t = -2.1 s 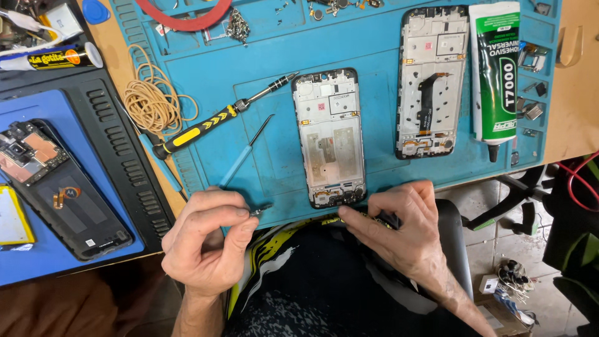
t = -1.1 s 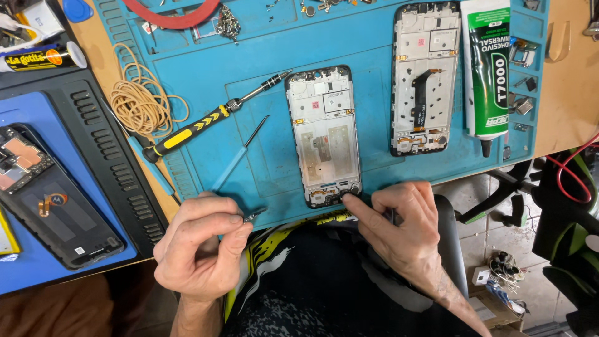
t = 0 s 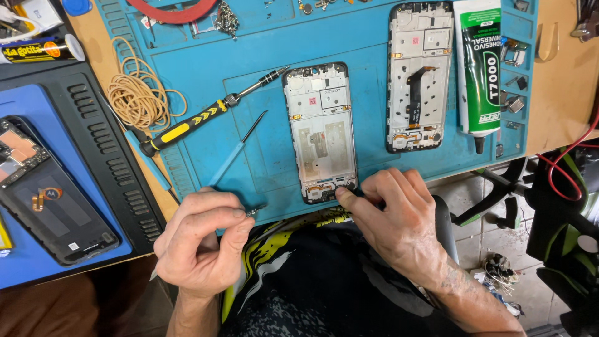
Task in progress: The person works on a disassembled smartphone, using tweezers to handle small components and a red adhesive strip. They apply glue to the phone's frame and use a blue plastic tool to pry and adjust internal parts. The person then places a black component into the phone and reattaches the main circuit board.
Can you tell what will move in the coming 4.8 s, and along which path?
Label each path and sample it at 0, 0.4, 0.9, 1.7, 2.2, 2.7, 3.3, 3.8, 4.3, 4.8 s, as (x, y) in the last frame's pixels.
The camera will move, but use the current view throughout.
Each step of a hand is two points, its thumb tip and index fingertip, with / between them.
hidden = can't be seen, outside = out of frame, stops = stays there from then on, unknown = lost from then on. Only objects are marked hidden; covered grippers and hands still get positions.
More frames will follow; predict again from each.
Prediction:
small black plastic speaker cover: (254, 211) (253, 212) (300, 213) (346, 197) (289, 187) (291, 187) (237, 181) (267, 201) (298, 186) (340, 193)
left hand: (249, 219)/(239, 216) (249, 218)/(238, 216) (273, 220)/(273, 211) (338, 213)/(320, 202) (284, 209)/(264, 205) (283, 208)/(265, 202) (245, 214)/(241, 214) (280, 220)/(266, 218) (293, 198)/(283, 195) (322, 204)/(318, 206)
right hand: (343, 190)/(346, 197) (357, 193)/(343, 195) (384, 186)/(372, 185) (349, 213)/(354, 173) (387, 195)/(399, 153) (387, 170)/(398, 154) (380, 168)/(383, 159) (383, 170)/(388, 160) (383, 167)/(386, 159) (372, 200)/(384, 184)

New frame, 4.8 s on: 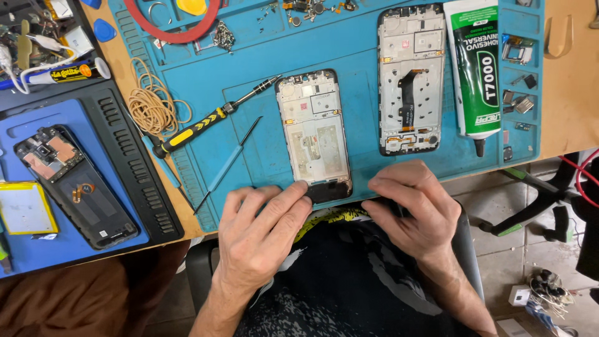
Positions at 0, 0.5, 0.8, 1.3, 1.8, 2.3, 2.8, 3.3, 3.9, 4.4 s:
left hand: (308, 201)/(306, 203) (314, 202)/(307, 202) (314, 199)/(311, 197) (313, 209)/(316, 198) (312, 207)/(305, 199) (309, 200)/(298, 212) (312, 196)/(299, 213) (324, 205)/(331, 191) (337, 207)/(317, 178) (338, 203)/(319, 181)
right hand: (364, 199)/(375, 183) (342, 193)/(341, 187) (341, 194)/(340, 194) (342, 207)/(329, 194) (359, 201)/(330, 194) (351, 205)/(330, 196) (355, 204)/(342, 197) (392, 202)/(354, 193) (385, 198)/(357, 179) (346, 197)/(353, 179)

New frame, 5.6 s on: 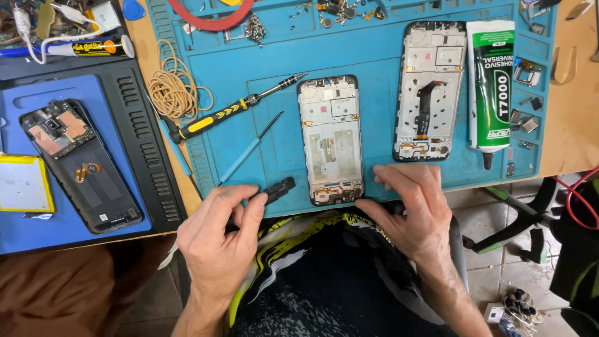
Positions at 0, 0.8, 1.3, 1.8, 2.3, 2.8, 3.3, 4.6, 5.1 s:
small black plastic speaker cover: (275, 191) (292, 210) (351, 216) (331, 198) (334, 196) (336, 192) stops
left hand: (261, 192)/(255, 193) (287, 215)/(284, 224) (338, 227)/(331, 218) (317, 203)/(314, 197) (320, 200)/(316, 194) (316, 195)/(317, 190) (322, 205)/(319, 196) (310, 214)/(317, 208) (310, 218)/(317, 205)
right hand: (355, 196)/(379, 170) (369, 227)/(379, 194) (359, 219)/(367, 202) (348, 194)/(354, 186) (347, 193)/(355, 189) (340, 195)/(355, 182) (348, 204)/(354, 185) (393, 214)/(365, 195) (394, 213)/(360, 191)

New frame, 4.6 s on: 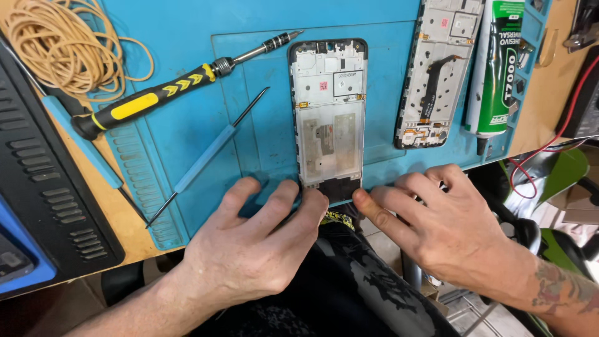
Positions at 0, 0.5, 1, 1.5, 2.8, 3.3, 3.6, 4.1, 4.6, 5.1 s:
small black plastic speaker cover: (335, 189) (332, 190) (330, 193) (332, 198) (337, 205) stops
left hand: (310, 228)/(310, 214) (306, 230)/(307, 209) (310, 226)/(312, 209) (318, 230)/(318, 218) outside unknown
right hand: (390, 210)/(358, 190) (390, 208)/(352, 185) (386, 202)/(350, 181) (372, 202)/(344, 186) (395, 191)/(371, 187) (397, 191)/(367, 183) (395, 196)/(368, 187) (381, 189)/(375, 168) (363, 198)/(367, 169) (366, 188)/(363, 168)

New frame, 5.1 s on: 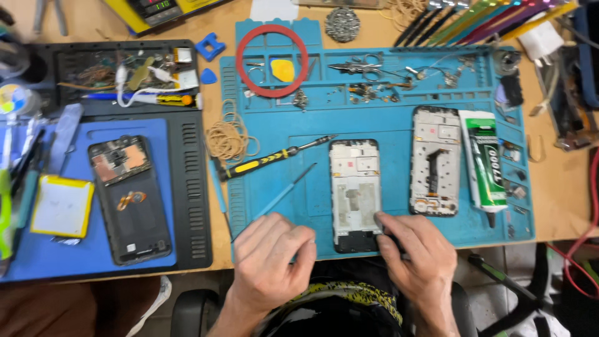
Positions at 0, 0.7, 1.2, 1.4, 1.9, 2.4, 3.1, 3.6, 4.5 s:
main circuit board with copper shields: (120, 160) (120, 160) (133, 147) (128, 151) (53, 145) (211, 172) (277, 177) (355, 148) (360, 157)
left hand: (304, 228)/(310, 240) (97, 207)/(92, 196) (139, 168)/(102, 138) (127, 165)/(93, 152) (40, 164)/(1, 164) (176, 203)/(190, 206) (251, 206)/(257, 209) (335, 148)/(331, 139) (345, 150)/(346, 147)
right hand: (386, 234)/(383, 218) (393, 230)/(393, 206) (392, 228)/(392, 208) (390, 231)/(390, 208) (389, 233)/(387, 211) (386, 229)/(382, 216) (381, 238)/(378, 222) (380, 242)/(377, 228) (388, 240)/(379, 228)

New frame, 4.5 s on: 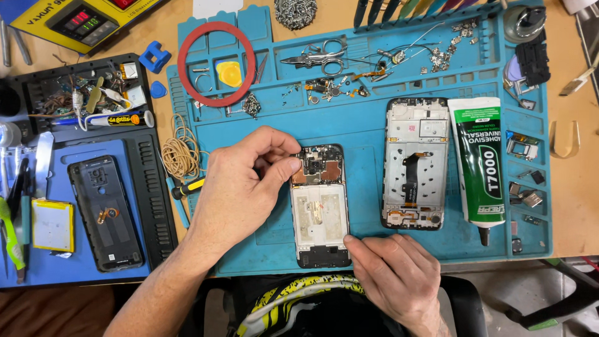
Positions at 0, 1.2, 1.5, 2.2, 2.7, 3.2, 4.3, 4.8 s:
silver phone frame with empty battery bay: (319, 207) (321, 207) (317, 212) (310, 283) (311, 298) (288, 284) (279, 295) (311, 240)
small black plastic speaker cover: (323, 256) (323, 256) (322, 261) hidden hidden hidden hidden (329, 292)
main circuit board with copper shields: (316, 166) (318, 167) (311, 178) hidden hidden hidden hidden (297, 206)
left hand: (296, 161)/(298, 156) (314, 180)/(296, 150) (309, 187)/(288, 161) (296, 286)/(287, 285) (282, 316)/(281, 314) (259, 331)/(265, 312) (245, 326)/(213, 332) (285, 215)/(265, 188)
right hand: (355, 255)/(347, 240) (335, 256)/(329, 245) (335, 262)/(339, 236) (321, 290)/(322, 260) (330, 276)/(328, 280) (306, 329)/(328, 249) (299, 333)/(323, 268) (343, 245)/(334, 195)

